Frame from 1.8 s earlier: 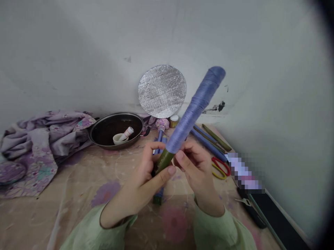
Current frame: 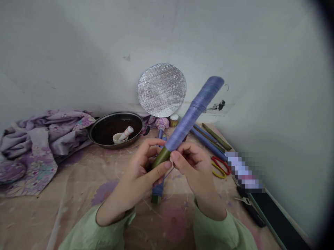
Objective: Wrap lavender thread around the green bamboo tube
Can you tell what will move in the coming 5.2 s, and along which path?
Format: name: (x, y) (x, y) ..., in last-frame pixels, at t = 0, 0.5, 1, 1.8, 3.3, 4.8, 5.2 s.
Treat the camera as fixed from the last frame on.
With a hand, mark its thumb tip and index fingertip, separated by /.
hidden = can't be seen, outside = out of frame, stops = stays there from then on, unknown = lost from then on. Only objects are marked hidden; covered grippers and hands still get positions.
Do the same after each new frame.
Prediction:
green bamboo tube partly wrapped in lavender thread: (178, 134) (173, 137) (173, 140) (168, 145) (174, 138) (167, 140) (168, 143)
left hand: (175, 160)/(168, 146) (171, 155)/(172, 152) (168, 152)/(172, 157) (169, 157)/(167, 155) (169, 155)/(173, 155) (171, 165)/(167, 152) (171, 179)/(171, 140)
right hand: (169, 151)/(176, 161) (169, 150)/(174, 158) (173, 148)/(176, 156) (171, 151)/(174, 154) (172, 150)/(176, 156) (165, 154)/(170, 157) (163, 158)/(159, 156)

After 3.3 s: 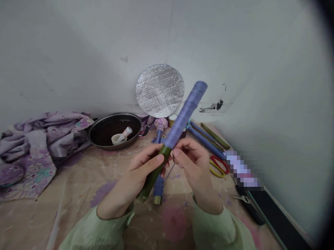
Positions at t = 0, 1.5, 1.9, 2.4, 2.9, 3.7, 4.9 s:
green bamboo tube partly wrapped in lavender thread: (173, 137) (167, 139) (167, 142) (170, 140) (162, 170) (160, 172) (187, 155)
left hand: (168, 154)/(172, 153) (170, 163)/(166, 151) (171, 177)/(170, 140) (164, 164)/(162, 155) (160, 190)/(159, 184) (158, 184)/(161, 186) (180, 189)/(177, 191)
right hand: (171, 149)/(176, 154) (165, 152)/(170, 155) (163, 156)/(159, 155) (161, 152)/(164, 154) (159, 175)/(163, 182) (159, 177)/(164, 183) (181, 184)/(186, 190)

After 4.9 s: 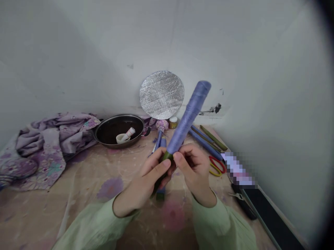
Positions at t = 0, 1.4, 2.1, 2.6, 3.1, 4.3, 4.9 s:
green bamboo tube partly wrapped in lavender thread: (178, 139) (173, 122) (170, 124) (171, 123) (173, 123) (189, 115) (179, 118)
left hand: (173, 157)/(172, 164) (170, 136)/(171, 136) (164, 132)/(167, 141) (163, 130)/(168, 139) (162, 132)/(169, 141) (172, 145)/(174, 130) (173, 137)/(170, 129)
right hand: (173, 152)/(178, 161) (168, 134)/(171, 138) (166, 139)/(167, 138) (168, 137)/(171, 138) (168, 137)/(169, 134) (174, 133)/(174, 130) (173, 136)/(173, 128)

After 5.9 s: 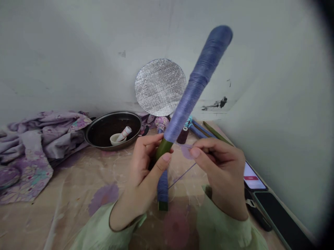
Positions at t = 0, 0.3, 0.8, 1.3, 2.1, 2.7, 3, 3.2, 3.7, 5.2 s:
green bamboo tube partly wrapped in lavender thread: (181, 118) (179, 122) (179, 124) (184, 126) (192, 132) (217, 118) (212, 117) (197, 117) (193, 121) (199, 128)
left hand: (168, 154)/(164, 139) (169, 156)/(166, 142) (171, 157)/(163, 148) (172, 157)/(170, 147) (172, 155)/(179, 156) (187, 169)/(186, 144) (181, 165)/(184, 142) (176, 160)/(177, 137) (175, 160)/(174, 144) (172, 157)/(182, 162)
right hand: (188, 149)/(188, 154) (185, 149)/(186, 156) (188, 148)/(189, 156) (184, 149)/(188, 158) (189, 151)/(183, 148) (188, 148)/(185, 151) (184, 149)/(183, 145) (181, 153)/(182, 153) (187, 148)/(189, 154) (190, 149)/(184, 144)

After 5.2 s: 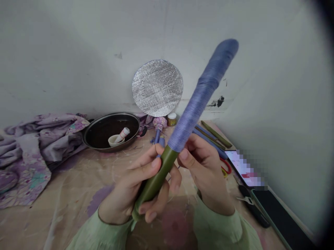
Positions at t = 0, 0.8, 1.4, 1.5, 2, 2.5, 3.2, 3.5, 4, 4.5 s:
green bamboo tube partly wrapped in lavender thread: (185, 128) (193, 121) (183, 121) (183, 121) (185, 130) (184, 132) (182, 135) (186, 137) (197, 123) (194, 120)
left hand: (160, 157)/(168, 161) (171, 164)/(177, 140) (167, 162)/(165, 137) (167, 163)/(166, 138) (158, 159)/(171, 142) (153, 153)/(171, 143) (156, 154)/(172, 153) (158, 157)/(176, 161) (163, 161)/(175, 137) (165, 162)/(171, 135)
right hand: (177, 148)/(172, 144) (173, 143)/(171, 145) (180, 146)/(181, 154) (180, 146)/(181, 154) (177, 151)/(180, 158) (174, 151)/(177, 158) (174, 150)/(171, 146) (173, 152)/(174, 158) (170, 144)/(171, 146) (176, 147)/(179, 154)

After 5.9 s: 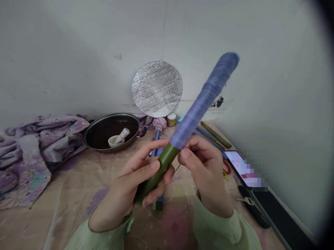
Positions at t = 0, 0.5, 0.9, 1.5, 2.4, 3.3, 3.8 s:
green bamboo tube partly wrapped in lavender thread: (186, 130) (182, 131) (180, 134) (183, 131) (188, 124) (187, 126) (182, 132)
left hand: (156, 161)/(171, 146) (153, 159)/(171, 155) (157, 157)/(175, 164) (158, 159)/(177, 167) (168, 171)/(169, 141) (160, 166)/(168, 141) (155, 163)/(170, 146)
right hand: (177, 148)/(181, 158) (175, 148)/(180, 158) (172, 149)/(178, 159) (176, 151)/(173, 143) (175, 148)/(175, 144) (180, 147)/(180, 154) (178, 148)/(178, 156)

